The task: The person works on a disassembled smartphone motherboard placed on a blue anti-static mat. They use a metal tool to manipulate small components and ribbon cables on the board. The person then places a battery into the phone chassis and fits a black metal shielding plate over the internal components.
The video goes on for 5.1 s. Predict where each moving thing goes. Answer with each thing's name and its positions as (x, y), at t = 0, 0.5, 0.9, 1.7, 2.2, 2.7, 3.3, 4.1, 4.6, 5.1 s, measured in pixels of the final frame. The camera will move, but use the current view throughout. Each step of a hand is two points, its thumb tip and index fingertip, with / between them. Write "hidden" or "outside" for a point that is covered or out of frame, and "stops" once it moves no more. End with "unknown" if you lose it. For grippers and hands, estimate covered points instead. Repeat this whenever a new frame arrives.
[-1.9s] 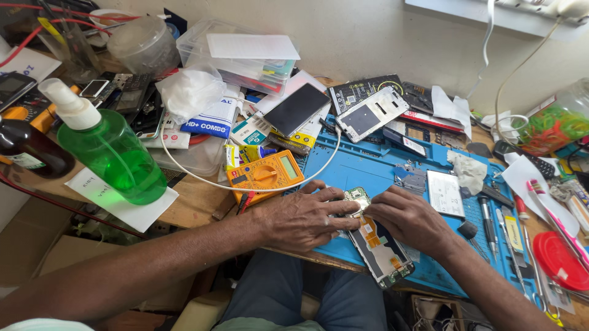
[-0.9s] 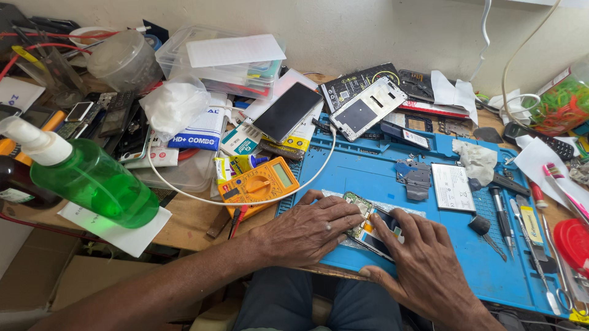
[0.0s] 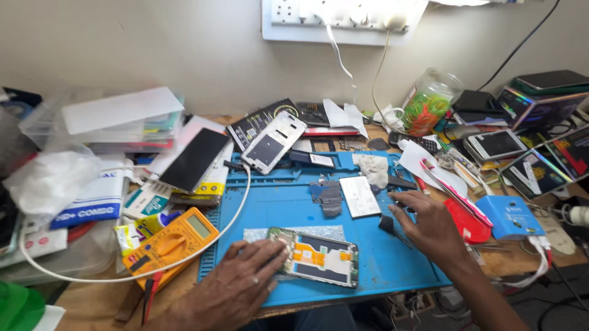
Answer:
left hand: (276, 288)/(285, 253) (280, 281)/(288, 249) (282, 284)/(289, 251) (278, 274)/(283, 246) (278, 271)/(282, 245) (278, 270)/(282, 244) (278, 271)/(282, 247) (276, 262)/(284, 244) (274, 258)/(287, 242) (275, 257)/(288, 237)
right hand: (389, 210)/(390, 195) (349, 225)/(354, 197) (333, 269)/(327, 232) (307, 234)/(311, 235) (302, 233)/(311, 237) (300, 232)/(313, 238) (307, 232)/(304, 227) (326, 244)/(308, 232) (321, 242)/(309, 232) (323, 251)/(304, 234)

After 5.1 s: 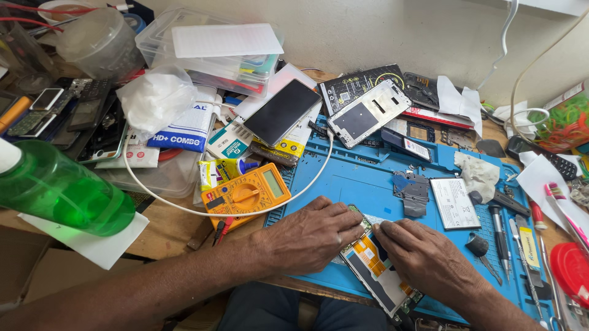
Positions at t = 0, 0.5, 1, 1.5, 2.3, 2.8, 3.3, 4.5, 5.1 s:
opened smartphone chassis with orange ribbon cable: (375, 263) (376, 263) (378, 269) (358, 259) (392, 258) (409, 266) (381, 261) (374, 258) (372, 258)
metal tweezers: hidden hidden hidden hidden hidden hidden (548, 288) (411, 232) (406, 232)
left hand: (344, 245)/(363, 229) (340, 253)/(361, 228) (343, 261)/(360, 233) (328, 268)/(340, 235) (350, 263)/(362, 232) (373, 275)/(380, 237) (347, 273)/(351, 236) (348, 271)/(353, 234) (346, 274)/(355, 231)
right hand: (392, 254)/(376, 228) (385, 239)/(382, 225) (557, 287)/(559, 279) (578, 299)/(574, 289) outside unknown

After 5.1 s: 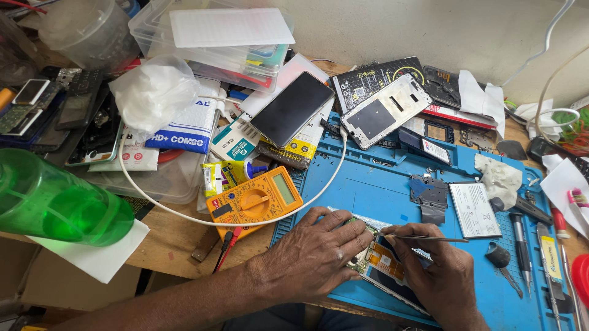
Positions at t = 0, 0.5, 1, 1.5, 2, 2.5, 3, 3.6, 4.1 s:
metal tweezers: (422, 238) (419, 239) (421, 231) (422, 229) (422, 230) (422, 226) (418, 232) (424, 222) (429, 227)
right hand: (398, 244)/(401, 228) (394, 244)/(399, 228) (394, 240)/(402, 225) (393, 240)/(403, 226) (393, 239)/(403, 227) (392, 238)/(401, 223) (390, 239)/(399, 225) (398, 231)/(405, 219) (399, 238)/(407, 226)

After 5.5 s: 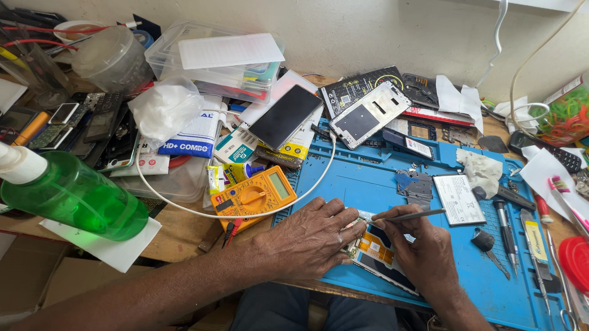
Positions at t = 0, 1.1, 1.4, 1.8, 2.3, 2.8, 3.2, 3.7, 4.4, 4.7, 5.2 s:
metal tweezers: (408, 216) (406, 202) (409, 203) (409, 204) (407, 196) stops
right hand: (385, 227)/(391, 215) (385, 219)/(387, 211) (385, 220)/(387, 212) (385, 221)/(389, 211) (385, 215)/(386, 206) (382, 219)/(385, 211) (384, 217)/(386, 207) (384, 219)/(385, 209) (389, 214)/(389, 206) stops

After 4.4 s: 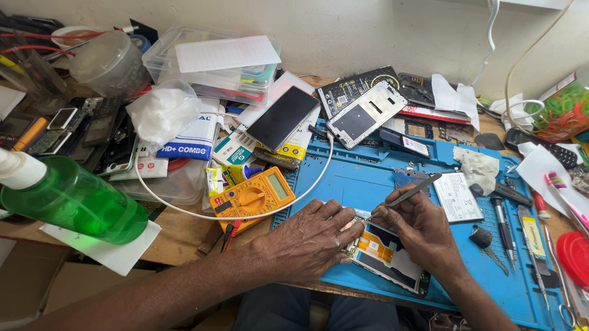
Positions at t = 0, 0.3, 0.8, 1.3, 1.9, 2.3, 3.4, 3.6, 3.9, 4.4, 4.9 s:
metal tweezers: (407, 194) (407, 195) (406, 194) (399, 232) (405, 220) (402, 223) (422, 219) (399, 211) (395, 209) (389, 218) (397, 218)
right hand: (387, 212)/(387, 205) (387, 213)/(387, 206) (386, 213)/(385, 205) (382, 232)/(380, 223) (388, 224)/(388, 217) (384, 228)/(384, 222) (404, 237)/(402, 225) (386, 229)/(383, 214) (386, 229)/(383, 213) (383, 237)/(376, 223) (387, 232)/(382, 221)

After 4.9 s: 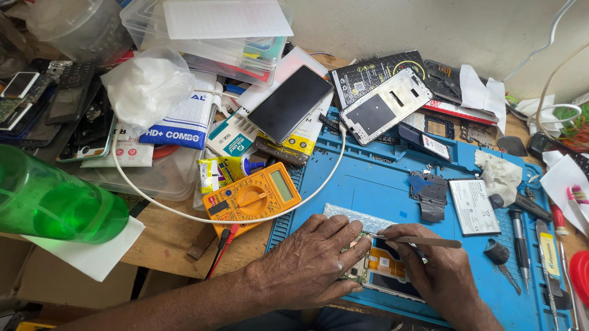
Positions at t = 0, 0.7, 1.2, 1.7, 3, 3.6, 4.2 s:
opened smartphone chassis with orange ribbon cable: (387, 267) (383, 267) (387, 266) (393, 273) (390, 267) (390, 270) (405, 270)
metal tweezers: (417, 240) (402, 276) (418, 241) (518, 291) outside stops
right hand: (396, 247)/(392, 234) (387, 258)/(383, 240) (397, 239)/(394, 226) (496, 292)/(504, 266) (362, 294)/(371, 263) (353, 300)/(367, 264) (351, 296)/(376, 250)

